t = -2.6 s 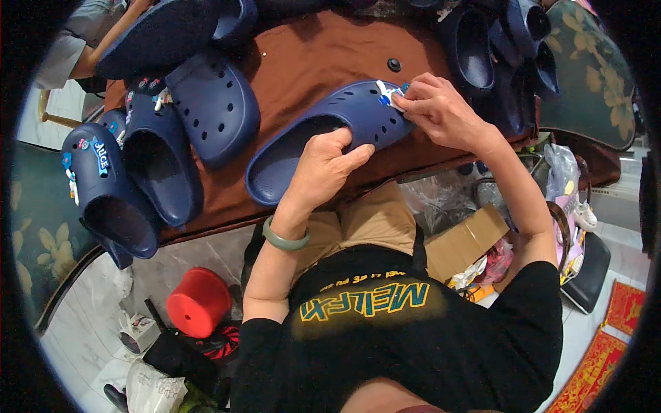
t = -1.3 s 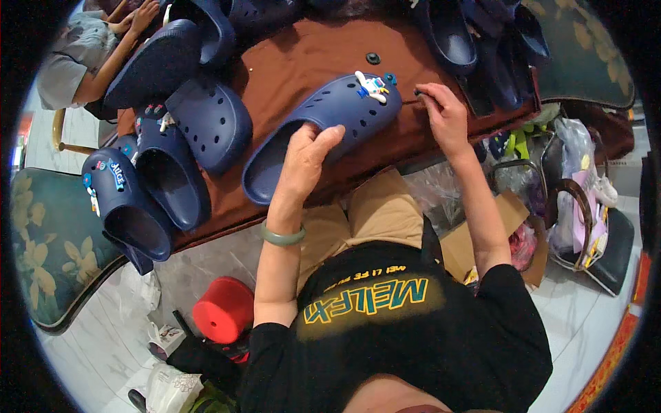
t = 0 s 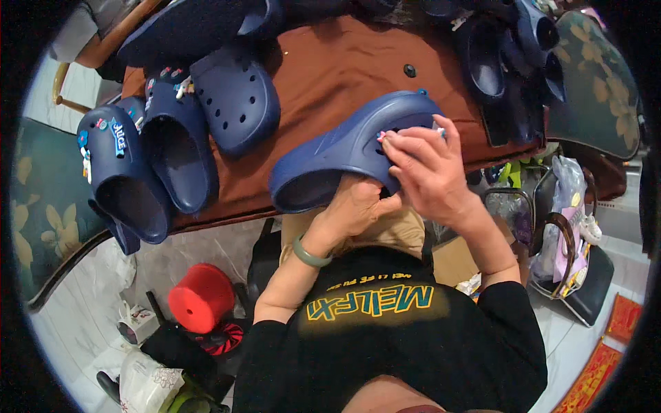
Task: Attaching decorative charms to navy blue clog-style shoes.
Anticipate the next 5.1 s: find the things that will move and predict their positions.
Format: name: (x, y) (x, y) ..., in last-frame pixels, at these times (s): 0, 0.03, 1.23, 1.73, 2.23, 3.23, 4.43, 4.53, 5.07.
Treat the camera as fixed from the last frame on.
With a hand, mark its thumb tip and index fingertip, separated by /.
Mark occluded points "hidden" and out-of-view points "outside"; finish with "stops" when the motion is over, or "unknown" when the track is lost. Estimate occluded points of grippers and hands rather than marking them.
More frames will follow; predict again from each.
navy blue clog: (353, 148) (354, 148) (355, 122) (346, 122) (345, 121) (341, 122) (346, 120) (345, 120) (339, 121)
round pink and blue charm: (383, 136) (383, 136) (341, 93) (337, 93) stops
blue flower charm: (422, 92) (422, 92) (380, 130) (379, 126) (374, 124) (371, 125) (375, 125) (376, 124) (380, 127)
round baseball charm with black back: (410, 70) (410, 70) (410, 70) (410, 70) (410, 70) (410, 70) (415, 84) (406, 99) (393, 106)
left hand: (404, 190)/(399, 168) (403, 190)/(397, 168) (352, 114)/(355, 136) (380, 133)/(374, 129) (383, 127)/(358, 140) (375, 133)/(349, 146) (380, 128)/(363, 125) (380, 129)/(363, 125) (383, 133)/(359, 141)
right hand: (396, 169)/(390, 145) (395, 169)/(389, 144) (388, 129)/(386, 120) (387, 144)/(388, 122) (393, 152)/(381, 118) (379, 127)/(389, 122) (411, 92)/(418, 81) (406, 104)/(414, 90) (412, 121)/(399, 106)

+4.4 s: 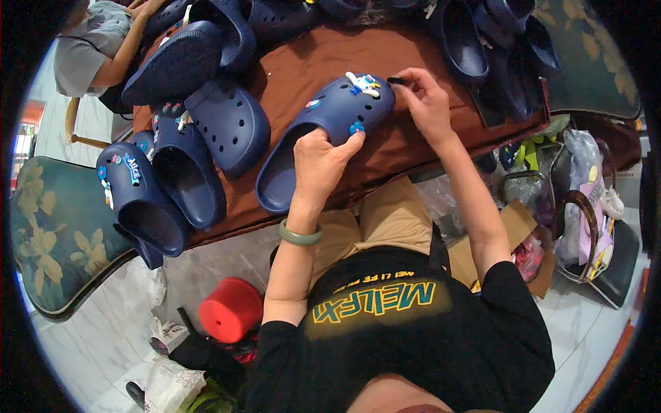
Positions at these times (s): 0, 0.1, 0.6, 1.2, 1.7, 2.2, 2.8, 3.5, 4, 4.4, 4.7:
navy blue clog: (323, 128) (323, 128) (320, 131) (321, 132) (320, 129) (328, 133) (389, 119) (556, 31) (540, 18) (550, 28) (550, 28)
navy blue clog: (510, 12) (510, 12) (510, 12) (510, 12) (510, 12) (510, 12) (510, 12) (510, 12) (510, 12) (521, 4) (462, 50)
white bunny charm: (364, 85) (364, 84) (364, 86) (365, 85) (364, 81) (360, 89) (386, 67) hidden hidden hidden hidden
blue flower charm: (356, 128) (357, 127) (361, 129) (363, 131) (358, 124) (349, 131) (386, 137) hidden hidden hidden hidden
round baseball charm with black back: (396, 81) (385, 97) (369, 106) (369, 106) (372, 104) (367, 108) (405, 96) hidden hidden hidden hidden
left hand: (361, 130)/(347, 130) (361, 130)/(347, 130) (364, 134)/(345, 146) (364, 138)/(342, 152) (360, 132)/(340, 136) (353, 136)/(338, 134) (397, 157)/(392, 137) (354, 191)/(353, 179) (355, 193)/(357, 185) (360, 196)/(362, 188) (369, 184)/(359, 143)
right hand: (394, 89)/(398, 77) (387, 101)/(391, 87) (394, 118)/(376, 106) (394, 122)/(375, 111) (390, 118)/(371, 107) (377, 167)/(375, 153) (364, 223)/(386, 157) (570, 51)/(566, 41) (550, 38)/(556, 42) (498, 30)/(511, 11) (425, 146)/(421, 133)

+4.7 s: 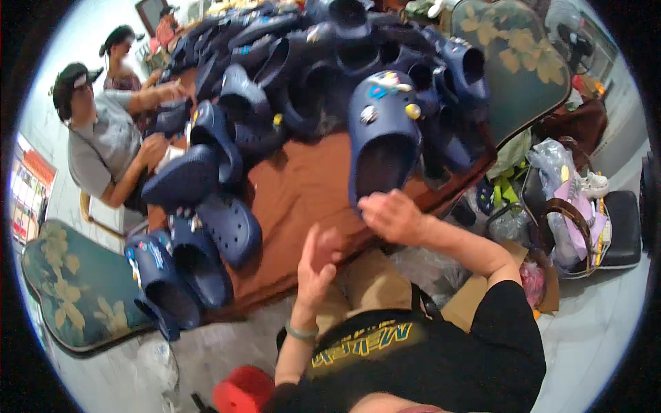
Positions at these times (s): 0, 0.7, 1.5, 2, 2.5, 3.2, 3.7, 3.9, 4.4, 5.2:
navy blue clog: (383, 139) (314, 230) (306, 232) (302, 231) (304, 230) stops
white bunny charm: (387, 83) (331, 193) (354, 181) hidden hidden hidden hidden hidden hidden hidden
round yellow charm: (413, 110) (335, 221) (337, 223) (333, 218) hidden hidden hidden hidden hidden (345, 166)
blue flower charm: (377, 92) (317, 199) (326, 196) (323, 201) hidden hidden hidden hidden hidden (350, 173)
black and white cartoon charm: (369, 115) (297, 218) (299, 210) (298, 210) (298, 210) (297, 212) (300, 213) (302, 213) (305, 214) (342, 152)
left hand: (337, 259)/(327, 230) (317, 243)/(307, 251) (334, 237)/(321, 230) (325, 234)/(324, 212) (310, 222)/(312, 215) (313, 225)/(311, 212) (312, 229)/(308, 219) (312, 229)/(309, 220) (314, 234)/(309, 216) (328, 228)/(327, 213)
right hand: (376, 221)/(368, 212) (339, 199)/(331, 180) (351, 178)/(343, 175) (328, 223)/(327, 212) (320, 201)/(318, 192) (307, 213)/(303, 200) (294, 212)/(298, 207) (293, 209)/(299, 204) (299, 222)/(302, 209) (344, 154)/(346, 147)

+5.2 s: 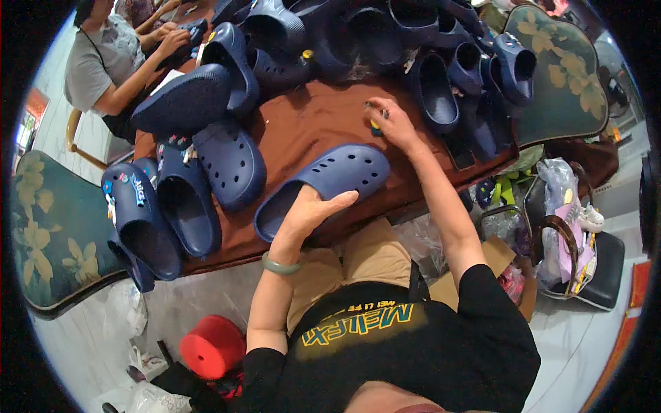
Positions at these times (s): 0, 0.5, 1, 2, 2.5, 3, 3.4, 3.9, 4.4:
navy blue clog: (322, 188) (321, 186) (320, 190) (315, 190) (322, 198) (324, 192) (321, 197) stops
white bunny charm: hidden (390, 124) (405, 130) (354, 160) (340, 163) (389, 161) (365, 169) (365, 164) (374, 169)
left hand: (348, 186)/(347, 169) (310, 155)/(335, 164) (321, 167)/(340, 166) (342, 196)/(344, 169) (345, 203)/(349, 176) (343, 199)/(347, 174) (344, 203)/(343, 178) (348, 203)/(347, 178) (349, 211)/(346, 184)
right hand: (371, 110)/(372, 103) (375, 130)/(387, 116) (401, 136)/(400, 119) (367, 167)/(365, 157) (353, 161)/(349, 155) (398, 170)/(397, 162) (379, 183)/(377, 170) (377, 173)/(379, 169) (369, 172)/(361, 156)

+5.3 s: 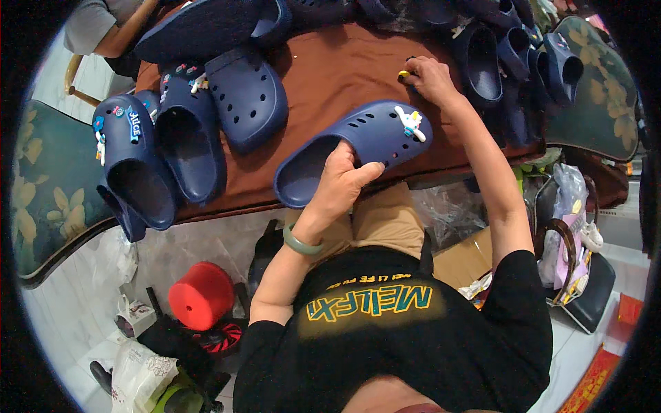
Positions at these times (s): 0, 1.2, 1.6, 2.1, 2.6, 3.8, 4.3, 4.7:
navy blue clog: (352, 148) (344, 156) (355, 144) (349, 139) stops
white bunny charm: (411, 123) hidden (407, 120) (398, 108) (399, 111) (391, 103) stops
round yellow charm: (404, 75) (356, 121) (357, 119) (347, 110) (349, 112) (341, 110) stops
blue flower charm: (414, 87) (414, 87) (414, 87) (424, 117) (381, 156) (377, 141) stops
black and white cartoon charm: (410, 59) (410, 59) (410, 59) (410, 59) (410, 59) (411, 65) (425, 120) (396, 132)
left hand: (380, 164)/(382, 133) (375, 164)/(373, 142) (374, 159)/(374, 134) (358, 130)/(365, 137) (360, 123)/(363, 159) (380, 145)/(369, 144) (379, 140)/(370, 140) (380, 139)/(375, 136)
right hand: (403, 75)/(406, 66) (361, 125)/(361, 113) (399, 73)/(399, 68) (426, 123)/(428, 114) (386, 168)/(386, 154) (407, 68)/(412, 62) (422, 128)/(425, 118) (402, 139)/(401, 124)

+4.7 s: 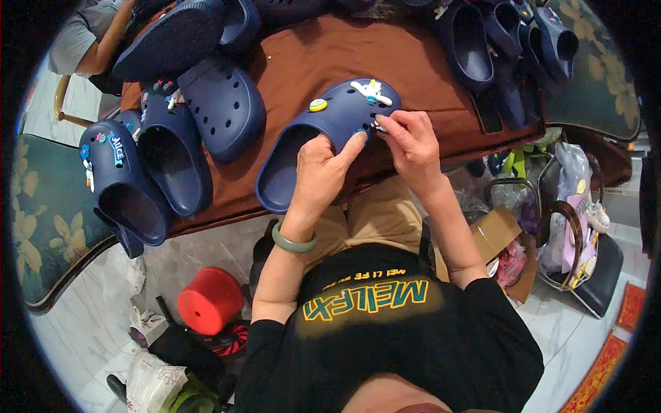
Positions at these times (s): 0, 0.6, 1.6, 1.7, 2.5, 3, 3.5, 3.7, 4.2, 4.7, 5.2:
navy blue clog: (326, 136) (324, 138) (325, 137) (324, 138) (331, 137) (322, 132) (321, 132) (326, 133) (383, 85) (529, 15) outside
white bunny charm: (372, 92) (369, 94) (369, 95) (365, 93) (377, 99) (368, 92) (369, 93) (376, 96) (410, 44) outside outside
round yellow charm: (318, 104) (320, 106) (319, 108) (314, 105) (320, 115) (313, 106) (312, 108) (314, 111) (345, 92) outside hidden
blue flower charm: (360, 131) (363, 135) (362, 138) (357, 132) (361, 146) (358, 140) (354, 134) (358, 139) (405, 111) hidden hidden
black and white cartoon charm: (378, 125) (371, 116) (367, 118) (363, 115) (374, 122) (368, 115) (371, 120) (376, 124) (418, 77) (572, 14) hidden
left hand: (361, 134)/(357, 131) (362, 140)/(350, 151) (363, 143)/(353, 150) (360, 138)/(350, 146) (364, 150)/(345, 169) (360, 137)/(344, 153) (353, 137)/(343, 139) (357, 140)/(352, 136) (378, 130)/(384, 141) (347, 141)/(346, 123) (335, 139)/(335, 130)
right hand: (387, 131)/(383, 116) (401, 136)/(380, 115) (407, 139)/(370, 117) (402, 136)/(367, 114) (369, 132)/(379, 95) (363, 121)/(372, 87) (396, 97)/(393, 88) (393, 107)/(393, 100) (358, 177)/(402, 126) (531, 43)/(527, 36) (538, 51)/(556, 41)

